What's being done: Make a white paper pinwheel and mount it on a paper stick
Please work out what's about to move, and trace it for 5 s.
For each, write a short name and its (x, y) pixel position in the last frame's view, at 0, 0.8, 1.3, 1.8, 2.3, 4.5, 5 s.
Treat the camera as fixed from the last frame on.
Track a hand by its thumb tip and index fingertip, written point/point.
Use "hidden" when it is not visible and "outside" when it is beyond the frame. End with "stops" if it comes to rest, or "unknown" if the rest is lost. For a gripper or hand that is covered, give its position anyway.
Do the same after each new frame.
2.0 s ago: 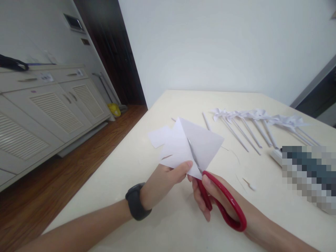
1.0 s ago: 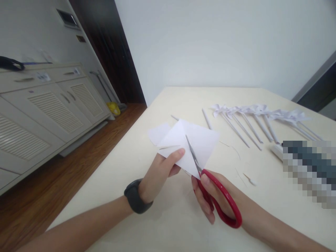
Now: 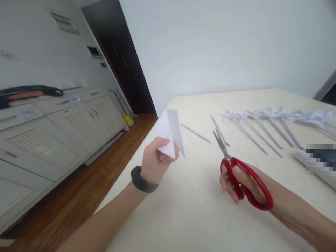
red-handled scissors: (232, 165) (250, 150) (243, 152) (241, 155) (225, 179) hidden (224, 183)
white paper square with diagonal slits: (170, 133) (216, 154) (211, 151) (204, 153) (181, 133) (185, 142) (186, 140)
left hand: (173, 142)/(165, 154) (215, 173)/(204, 180) (209, 166)/(198, 180) (210, 170)/(205, 181) (193, 150)/(182, 167) (198, 161)/(196, 172) (197, 161)/(196, 174)
right hand: (232, 169)/(233, 191) (233, 158)/(238, 157) (227, 161)/(232, 159) (228, 162)/(231, 165) (236, 180)/(228, 201) unknown

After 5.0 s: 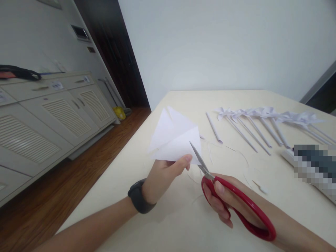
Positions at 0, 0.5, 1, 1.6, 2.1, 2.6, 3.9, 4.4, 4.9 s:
red-handled scissors: (214, 181) (218, 181) (215, 181) (215, 181) (216, 179) (214, 174) (213, 179) stops
white paper square with diagonal slits: (177, 136) (181, 141) (180, 138) (181, 140) (185, 141) (184, 146) (185, 145) (188, 149) (188, 148)
left hand: (188, 157)/(186, 171) (191, 159)/(188, 174) (193, 159)/(189, 174) (187, 153)/(184, 165) (189, 154)/(184, 166) (189, 156)/(187, 166) (190, 159)/(189, 172) (191, 164)/(189, 177) (191, 163)/(188, 177)
right hand: (213, 185)/(224, 207) (213, 179)/(224, 205) (207, 186)/(220, 203) (212, 181)/(231, 205) (218, 178)/(225, 204) (207, 173)/(216, 200) (244, 209)/(214, 206) (212, 185)/(219, 210) (213, 181)/(218, 208)

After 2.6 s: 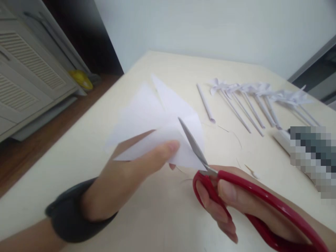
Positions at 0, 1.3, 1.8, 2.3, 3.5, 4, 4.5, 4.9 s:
red-handled scissors: (217, 176) hidden (220, 189) (215, 184) (218, 189) (217, 190) (241, 143) (246, 141)
white paper square with diagonal slits: (165, 125) (167, 124) (172, 130) (172, 128) (174, 131) (173, 126) (169, 136) (186, 169)
left hand: (174, 141)/(171, 157) (175, 150)/(173, 170) (178, 158)/(172, 180) (177, 155)/(172, 178) (178, 164)/(176, 181) (170, 133)/(163, 127) (157, 129)/(161, 136) (185, 156)/(195, 134)

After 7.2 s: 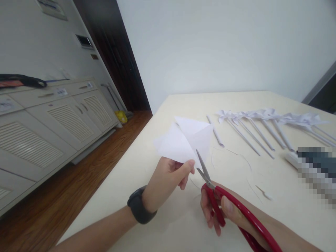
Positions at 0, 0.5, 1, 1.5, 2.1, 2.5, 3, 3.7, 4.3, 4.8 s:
white paper square with diagonal slits: (187, 139) (189, 138) (190, 139) (188, 141) (191, 140) (192, 144) (193, 146) (195, 149) stops
left hand: (193, 159)/(191, 177) (195, 161)/(192, 180) (196, 161)/(190, 184) (195, 160)/(185, 189) (197, 163)/(189, 189) (200, 167)/(195, 185) (196, 165)/(189, 189) (197, 167)/(183, 194) (198, 169)/(185, 197) (197, 170)/(184, 199)

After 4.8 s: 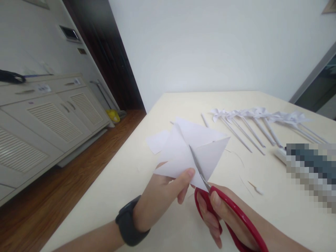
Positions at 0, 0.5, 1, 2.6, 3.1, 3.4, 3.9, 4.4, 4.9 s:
red-handled scissors: (210, 191) (209, 193) (210, 191) hidden (219, 182) stops
white paper square with diagonal slits: (190, 148) (189, 151) (191, 154) (194, 166) (202, 175) (210, 187) (208, 192) (203, 199) (206, 210)
left hand: (190, 169)/(176, 200) (187, 166)/(177, 195) (191, 169)/(178, 203) (186, 175)/(191, 162) (193, 183)/(198, 168) (199, 196)/(204, 193) (204, 183)/(206, 178) (202, 178)/(206, 184) (202, 181)/(206, 188)

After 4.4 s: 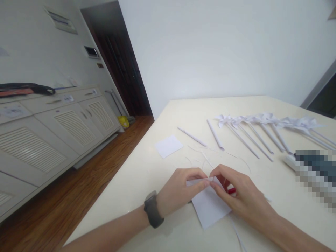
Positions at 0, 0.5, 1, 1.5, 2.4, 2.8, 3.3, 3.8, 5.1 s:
white paper square with diagonal slits: (210, 200) (213, 210) (213, 209) (213, 208) (212, 210) (212, 211) (209, 210) (211, 210) (208, 212)
right hand: (215, 183)/(213, 185) (217, 183)/(211, 186) (219, 186)/(208, 182) (216, 185)/(210, 185) (228, 175)/(216, 166) (225, 174)/(213, 161) (216, 180)/(208, 173) (215, 183)/(216, 185) (216, 184)/(216, 190)

